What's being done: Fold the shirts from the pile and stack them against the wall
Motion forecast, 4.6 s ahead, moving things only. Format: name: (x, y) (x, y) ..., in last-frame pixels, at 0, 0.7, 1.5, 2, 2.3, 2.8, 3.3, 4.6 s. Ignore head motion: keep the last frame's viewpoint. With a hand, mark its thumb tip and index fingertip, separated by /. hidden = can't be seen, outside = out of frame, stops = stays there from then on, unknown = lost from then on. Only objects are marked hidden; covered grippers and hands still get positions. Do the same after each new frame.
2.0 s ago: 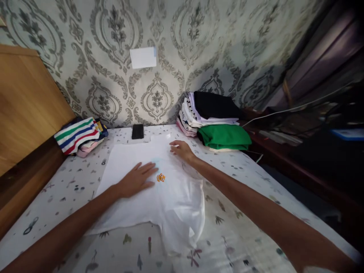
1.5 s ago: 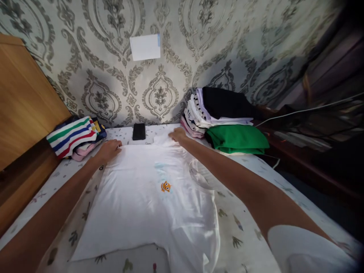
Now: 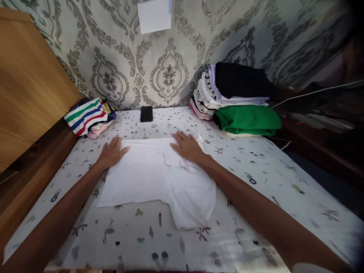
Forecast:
white T-shirt with orange cartoon print: (156, 174) (162, 174) (157, 157) (156, 158) (158, 158) (163, 160) (157, 157) (155, 157)
left hand: (126, 147)/(120, 138) (136, 198)/(138, 187) (118, 159)/(118, 159) (117, 159)/(117, 155) (119, 158)/(118, 155) (163, 165)/(166, 156) (180, 148)/(178, 146) (118, 154)/(118, 149)
right hand: (172, 143)/(172, 134) (201, 228)/(188, 202) (201, 149)/(197, 151) (208, 169)/(203, 158) (208, 171)/(202, 160) (224, 163)/(214, 154) (214, 182)/(206, 159) (175, 156)/(173, 146)

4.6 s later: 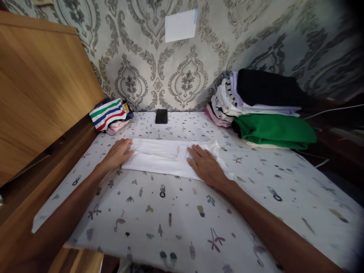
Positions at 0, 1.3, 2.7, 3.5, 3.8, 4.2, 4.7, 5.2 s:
white T-shirt with orange cartoon print: (168, 158) (175, 158) (192, 158) (191, 159) (189, 157) (192, 159) (190, 160) (212, 163)
left hand: (134, 150)/(134, 145) (136, 141)/(134, 140) (179, 170)/(179, 153) (166, 139)/(162, 139) (162, 138)/(161, 139) (156, 173)/(156, 176) (163, 155)/(156, 156) (230, 142)/(214, 143)
right hand: (189, 158)/(187, 148) (130, 165)/(126, 164) (171, 148)/(171, 143) (170, 152)/(172, 144) (170, 152)/(172, 144) (170, 152)/(171, 144) (175, 147)/(175, 140) (236, 142)/(212, 142)

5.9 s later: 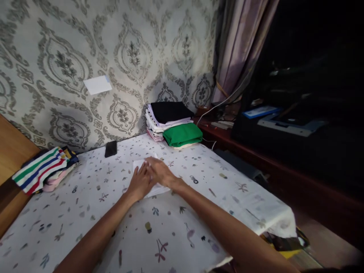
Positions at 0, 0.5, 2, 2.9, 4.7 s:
white T-shirt with orange cartoon print: (152, 180) (148, 177) (182, 130) (183, 132) (180, 132)
multicolor striped T-shirt: (40, 170) (40, 170) (40, 170) (36, 167) (52, 200)
left hand: (156, 177)/(154, 166) (158, 197)/(164, 190) (164, 140)/(161, 141) (64, 172)/(66, 168) unknown
right hand: (148, 167)/(143, 160) (146, 163)/(143, 160) (191, 126)/(195, 123) (172, 130)/(174, 128) (76, 165)/(78, 161)

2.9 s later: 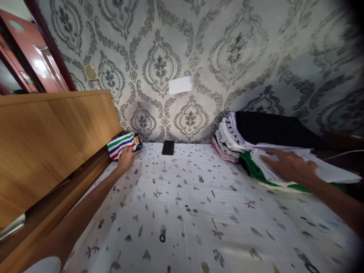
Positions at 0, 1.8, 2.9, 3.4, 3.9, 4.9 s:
multicolor striped T-shirt: (122, 145) (137, 197) (174, 189) (176, 198) (171, 222) (169, 220)
right hand: (263, 155)/(265, 153) (165, 169)/(164, 163) (222, 233)/(223, 243) (213, 248)/(217, 263) (209, 222)/(212, 234) (201, 158)/(198, 157)

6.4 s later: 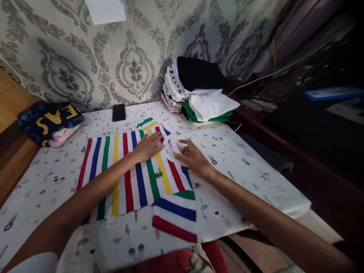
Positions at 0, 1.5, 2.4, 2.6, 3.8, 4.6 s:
multicolor striped T-shirt: (136, 173) (134, 174) (133, 173) (133, 170) (135, 176) (131, 182)
left hand: (164, 146)/(164, 138) (145, 157)/(146, 143) (136, 182)/(134, 162) (109, 192)/(108, 171) (100, 140)/(101, 137) (90, 161)/(96, 161)
right hand: (175, 153)/(177, 141) (143, 141)/(137, 138) (143, 138)/(144, 131) (142, 137)/(143, 131) (151, 121)/(152, 119) (168, 159)/(165, 154)

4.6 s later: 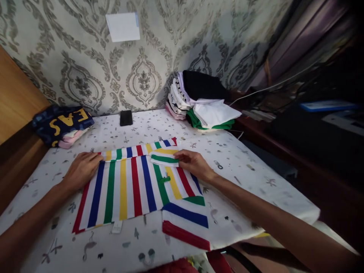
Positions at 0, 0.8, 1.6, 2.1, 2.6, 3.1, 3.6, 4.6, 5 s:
multicolor striped T-shirt: (139, 184) (142, 183) (140, 182) (140, 181) (139, 167) (137, 168) (140, 166) (134, 168) (135, 169)
left hand: (100, 161)/(104, 163) (137, 155)/(135, 144) (101, 212)/(104, 200) (93, 215)/(91, 216) unknown
right hand: (177, 162)/(174, 157) (153, 148)/(153, 140) (210, 215)/(192, 206) (197, 196)/(188, 199) (178, 152)/(178, 153) (183, 163)/(181, 154) (176, 155)/(171, 148) (197, 154)/(191, 150) (196, 175)/(187, 163)

